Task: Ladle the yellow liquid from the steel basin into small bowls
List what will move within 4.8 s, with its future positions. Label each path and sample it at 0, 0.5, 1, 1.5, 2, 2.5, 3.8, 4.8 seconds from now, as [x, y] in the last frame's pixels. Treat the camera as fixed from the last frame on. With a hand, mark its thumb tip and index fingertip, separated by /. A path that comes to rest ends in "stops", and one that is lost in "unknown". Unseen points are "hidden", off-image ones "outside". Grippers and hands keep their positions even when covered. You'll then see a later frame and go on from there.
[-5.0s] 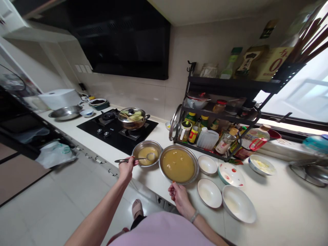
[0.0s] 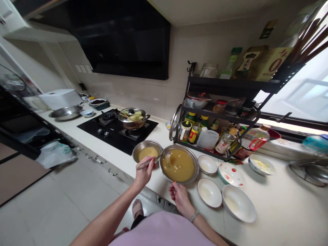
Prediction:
long-handled steel ladle: [153, 161] [138, 155] [135, 161] [135, 159] [146, 157] [169, 170] [150, 152] [153, 155]
left hand: [153, 160]/[155, 159] [138, 156]/[140, 154] [134, 158]/[135, 158] [132, 157]/[133, 157] [145, 155]/[145, 154] [168, 172]/[171, 171] [139, 162]/[138, 158] [136, 156]/[136, 147]
right hand: [172, 180]/[172, 187] [172, 180]/[172, 187] [172, 180]/[172, 187] [172, 180]/[172, 187] [172, 180]/[172, 188] [174, 179]/[173, 172] [156, 157]/[154, 153] [157, 158]/[156, 157]

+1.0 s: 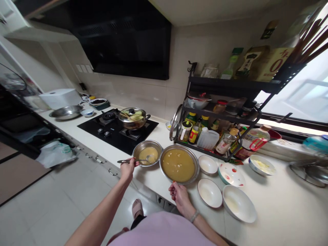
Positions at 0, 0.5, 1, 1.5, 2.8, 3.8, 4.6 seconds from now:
long-handled steel ladle: [136, 161] [135, 159] [147, 157] [170, 170] [150, 152] [153, 155] [164, 155]
left hand: [134, 158]/[135, 158] [133, 157]/[133, 157] [145, 154]/[146, 154] [168, 172]/[172, 171] [140, 161]/[138, 157] [136, 155]/[137, 147] [137, 156]/[136, 149]
right hand: [172, 180]/[172, 187] [172, 180]/[172, 187] [172, 180]/[172, 187] [175, 179]/[174, 172] [156, 157]/[154, 153] [157, 158]/[156, 157] [172, 154]/[174, 156]

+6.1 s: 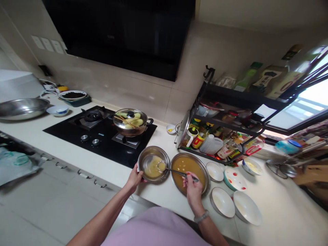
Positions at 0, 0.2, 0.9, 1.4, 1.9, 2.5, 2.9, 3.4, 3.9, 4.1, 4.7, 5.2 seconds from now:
long-handled steel ladle: [177, 172] [180, 173] [204, 178] [177, 175] [177, 175] [201, 175] [200, 176] [173, 172] [180, 172] [186, 173] [201, 176] [176, 176]
right hand: [188, 172]/[187, 173] [192, 173]/[191, 173] [213, 189]/[210, 184] [185, 184]/[181, 180] [187, 176]/[185, 175] [212, 178]/[211, 177] [206, 190]/[203, 185] [180, 178]/[176, 175] [191, 173]/[190, 172] [198, 174]/[197, 174] [209, 191]/[204, 185] [184, 182]/[181, 179]

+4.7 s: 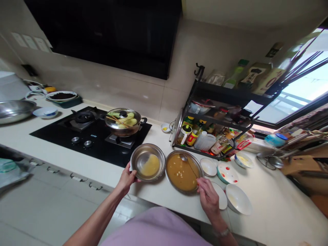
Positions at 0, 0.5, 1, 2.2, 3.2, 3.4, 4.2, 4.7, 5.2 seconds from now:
long-handled steel ladle: [193, 172] [169, 173] [174, 174] [176, 173] [180, 174] [188, 173] [176, 172] [176, 172] [181, 172]
right hand: [201, 186]/[196, 181] [177, 179]/[175, 176] [186, 173]/[185, 173] [184, 184]/[181, 179] [193, 174]/[192, 174] [201, 175]/[201, 175] [187, 184]/[182, 179] [187, 173]/[186, 172] [193, 172]/[192, 172]

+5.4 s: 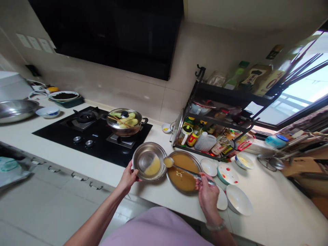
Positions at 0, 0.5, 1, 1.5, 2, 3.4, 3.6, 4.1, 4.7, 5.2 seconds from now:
long-handled steel ladle: [188, 172] [200, 174] [175, 174] [177, 177] [193, 176] [176, 176] [183, 175] [200, 177] [177, 176] [175, 177]
right hand: [202, 173]/[201, 173] [203, 188]/[200, 184] [182, 185]/[179, 180] [191, 177]/[190, 177] [207, 178]/[206, 178] [189, 175]/[188, 176] [196, 175]/[195, 175] [208, 180]/[207, 178] [183, 188]/[179, 183] [189, 176]/[187, 177]

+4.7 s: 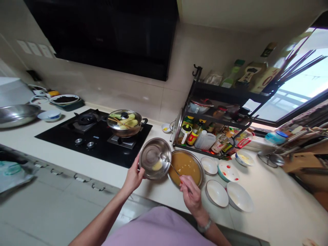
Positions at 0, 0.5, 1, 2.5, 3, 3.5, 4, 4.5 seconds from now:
long-handled steel ladle: [177, 174] [175, 175] [200, 173] [175, 168] [180, 170] [194, 174] [189, 169] [171, 168]
smaller steel basin: [155, 159] [151, 161] [146, 165] [150, 164] stops
left hand: [146, 168]/[141, 153] [141, 171]/[136, 157] [137, 174]/[134, 165] [139, 170]/[135, 167] [137, 172]/[136, 172] [138, 172]/[137, 174] [138, 172]/[137, 174] [136, 174]/[136, 175]
right hand: [182, 185]/[178, 180] [188, 174]/[187, 175] [210, 177]/[208, 176] [186, 170]/[184, 169] [186, 180]/[182, 174] [204, 175]/[204, 176] [201, 171]/[200, 171] [179, 176]/[175, 172]

